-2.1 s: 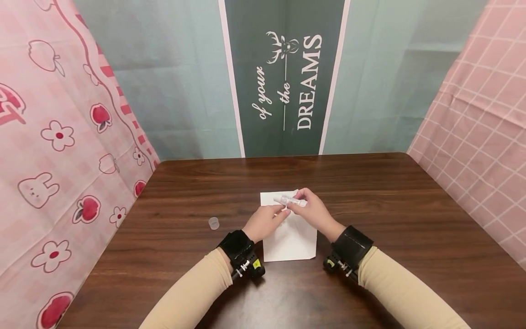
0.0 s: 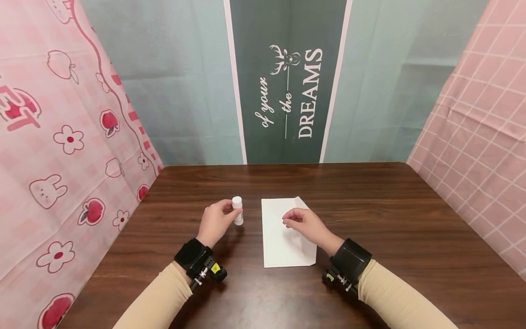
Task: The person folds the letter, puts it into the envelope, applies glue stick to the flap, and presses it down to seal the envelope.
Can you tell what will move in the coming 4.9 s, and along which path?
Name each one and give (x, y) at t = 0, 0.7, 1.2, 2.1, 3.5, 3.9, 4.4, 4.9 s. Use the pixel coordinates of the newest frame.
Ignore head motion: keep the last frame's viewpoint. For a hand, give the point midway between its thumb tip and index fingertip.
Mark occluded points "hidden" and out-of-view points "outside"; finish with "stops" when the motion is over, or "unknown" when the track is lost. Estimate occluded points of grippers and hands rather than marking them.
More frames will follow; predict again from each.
white glue stick: (238, 211) (214, 208) (200, 215) (199, 220) stops
left hand: (243, 209) (217, 207) (202, 214) (199, 218) (291, 224) (289, 234) (286, 240) (286, 240)
right hand: (289, 224) (289, 225) (289, 225) (290, 224) (317, 215) (320, 215) (319, 215) (303, 227)

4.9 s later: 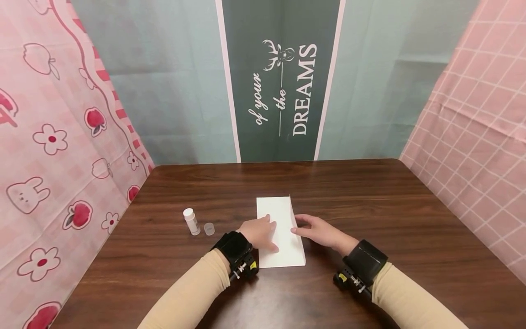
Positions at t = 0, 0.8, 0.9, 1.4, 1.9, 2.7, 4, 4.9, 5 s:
right hand: (299, 226) (294, 239) (294, 240) (292, 238) (291, 226) (296, 242) (290, 223) (301, 254) (303, 258)

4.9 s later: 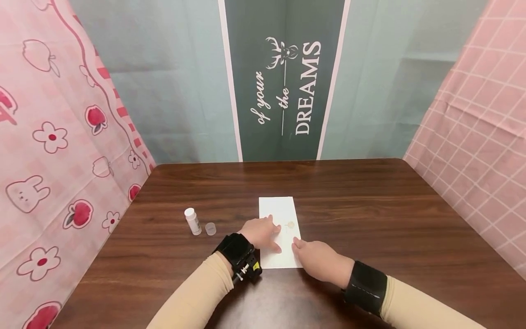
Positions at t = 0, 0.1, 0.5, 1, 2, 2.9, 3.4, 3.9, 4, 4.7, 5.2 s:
white glue stick: (192, 222) (192, 222) (192, 222) (192, 222) (192, 222) (192, 222) (192, 222) (192, 222) (193, 223) (198, 215) (214, 207)
left hand: (287, 242) (287, 242) (287, 242) (286, 241) (284, 238) (236, 198) (204, 197) (193, 210) (194, 215) (201, 215) (218, 207)
right hand: (304, 255) (306, 259) (303, 257) (292, 221) (292, 228) (290, 232) (290, 230) (290, 230) (290, 230) stops

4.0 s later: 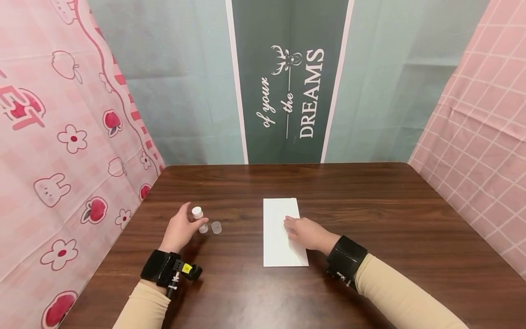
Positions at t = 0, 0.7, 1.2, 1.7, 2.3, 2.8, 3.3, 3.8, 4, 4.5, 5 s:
white glue stick: (200, 220) (204, 213) (219, 206) (237, 206) (260, 208) (276, 211) (280, 210) (286, 200) stops
left hand: (201, 213) (207, 213) (224, 206) (243, 207) (267, 209) (283, 214) (288, 215) (287, 219) stops
right hand: (292, 230) (294, 229) (295, 227) (296, 226) (288, 220) (280, 218) (284, 218) (290, 203) stops

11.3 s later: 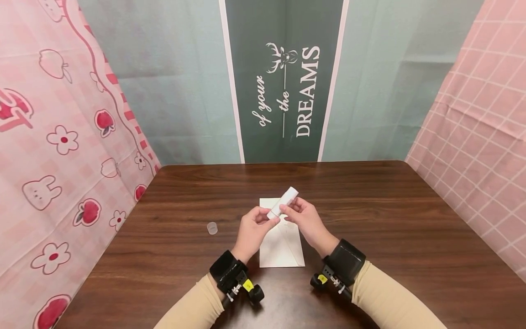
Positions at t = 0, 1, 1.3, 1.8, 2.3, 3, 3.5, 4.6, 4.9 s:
white glue stick: (283, 204) (283, 206) (280, 208) (281, 210) (279, 211) (277, 213) (277, 215) stops
clear plastic cap: (212, 228) (212, 228) (212, 228) (212, 227) (220, 219) (256, 203) (264, 201) (269, 207) (270, 208)
left hand: (281, 217) (236, 213) (214, 221) (216, 230) (224, 221) (264, 204) (271, 204) (278, 211) (278, 213)
right hand: (287, 205) (287, 209) (284, 210) (285, 212) (283, 212) (280, 216) (281, 219) (280, 223) (278, 226)

